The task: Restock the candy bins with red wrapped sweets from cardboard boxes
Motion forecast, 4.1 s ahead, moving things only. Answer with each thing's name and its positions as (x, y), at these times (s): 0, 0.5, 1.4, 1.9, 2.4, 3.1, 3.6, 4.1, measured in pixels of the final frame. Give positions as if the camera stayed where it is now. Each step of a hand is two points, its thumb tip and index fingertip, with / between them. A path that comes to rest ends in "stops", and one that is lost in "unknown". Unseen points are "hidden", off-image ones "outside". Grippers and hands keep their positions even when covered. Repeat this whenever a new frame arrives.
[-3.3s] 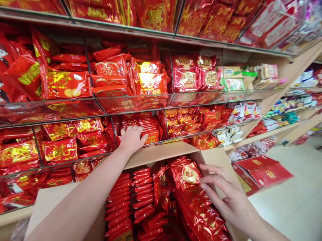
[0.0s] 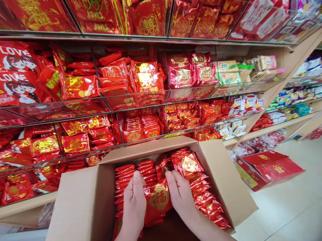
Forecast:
red sweet packets with gold 福 emblem: (158, 199) (148, 188) hidden hidden hidden hidden hidden hidden
red sweet packets with gold lettering: hidden hidden hidden hidden hidden (123, 230) (134, 197) (147, 188)
left hand: (138, 173)/(142, 187) (120, 163)/(127, 173) (112, 155)/(113, 160) (112, 155)/(112, 160) (111, 155)/(113, 160) (112, 155)/(113, 160) (124, 177)/(128, 174) unknown
right hand: (167, 175)/(172, 188) (155, 178)/(155, 176) (133, 109)/(133, 106) (133, 109)/(133, 105) unknown

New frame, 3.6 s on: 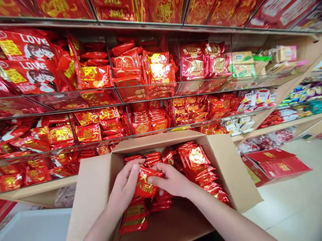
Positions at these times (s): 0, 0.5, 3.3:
red sweet packets with gold lettering: (146, 183) (157, 176) hidden
right hand: (147, 180)/(150, 180) (167, 157)/(166, 169) unknown

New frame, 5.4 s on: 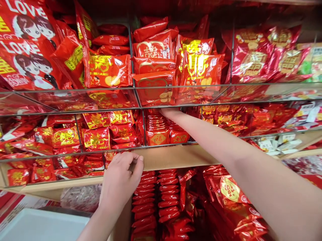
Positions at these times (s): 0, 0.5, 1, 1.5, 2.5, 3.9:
red sweet packets with gold lettering: hidden hidden (185, 240) outside outside hidden
left hand: (140, 159)/(139, 162) (154, 182)/(156, 181) (175, 228)/(182, 226) (202, 222)/(192, 207) (180, 187)/(184, 199) (141, 158)/(139, 164)

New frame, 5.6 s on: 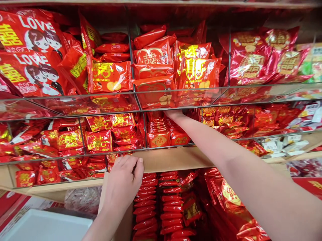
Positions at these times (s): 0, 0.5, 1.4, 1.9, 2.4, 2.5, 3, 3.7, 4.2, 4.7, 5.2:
red sweet packets with gold 福 emblem: hidden hidden hidden hidden hidden hidden outside outside outside (199, 220) outside
left hand: (141, 162)/(140, 168) (141, 162)/(140, 167) (140, 162)/(139, 168) (143, 162)/(141, 168) (143, 162)/(141, 165) (144, 163)/(141, 165) (145, 168)/(144, 169) (207, 228)/(203, 221) (220, 226)/(229, 235) (202, 231)/(187, 213) outside/(182, 236)

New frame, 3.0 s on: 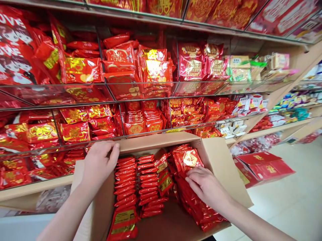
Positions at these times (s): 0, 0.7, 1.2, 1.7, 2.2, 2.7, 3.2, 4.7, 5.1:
red sweet packets with gold 福 emblem: (194, 187) (196, 188) (184, 195) (162, 180) (150, 200) (159, 178) (157, 177) hidden hidden
left hand: (119, 148)/(119, 150) (168, 185)/(167, 184) (174, 179)/(181, 186) (161, 184)/(153, 177) (152, 196)/(151, 195) (148, 169)/(151, 171) (144, 167)/(144, 169) (114, 149)/(114, 151) (114, 149)/(114, 151)
right hand: (189, 176)/(189, 184) (191, 186)/(188, 186) (200, 208)/(193, 208) (170, 190)/(168, 176) (160, 202)/(154, 195) (171, 157)/(171, 170) (169, 156)/(170, 168) (132, 101)/(132, 97) (134, 101)/(134, 95)

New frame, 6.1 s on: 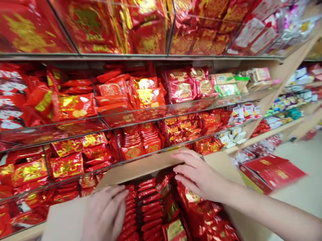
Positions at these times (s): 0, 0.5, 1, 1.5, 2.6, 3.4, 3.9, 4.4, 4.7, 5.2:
red sweet packets with gold 福 emblem: (192, 196) (194, 188) (199, 202) (201, 234) (181, 215) (144, 133) (131, 132) stops
left hand: (125, 201)/(131, 193) (187, 190)/(182, 183) (189, 199)/(183, 205) (194, 209)/(197, 213) (164, 199)/(164, 217) (113, 179)/(112, 181) (112, 183)/(113, 184) (113, 183)/(113, 184) (112, 183)/(112, 184) (117, 187)/(116, 183)
right hand: (180, 177)/(174, 173) (225, 211)/(218, 210) (215, 193)/(209, 188) (197, 190)/(201, 203) (193, 182)/(192, 197) (147, 132)/(149, 131) (133, 129)/(133, 125) unknown

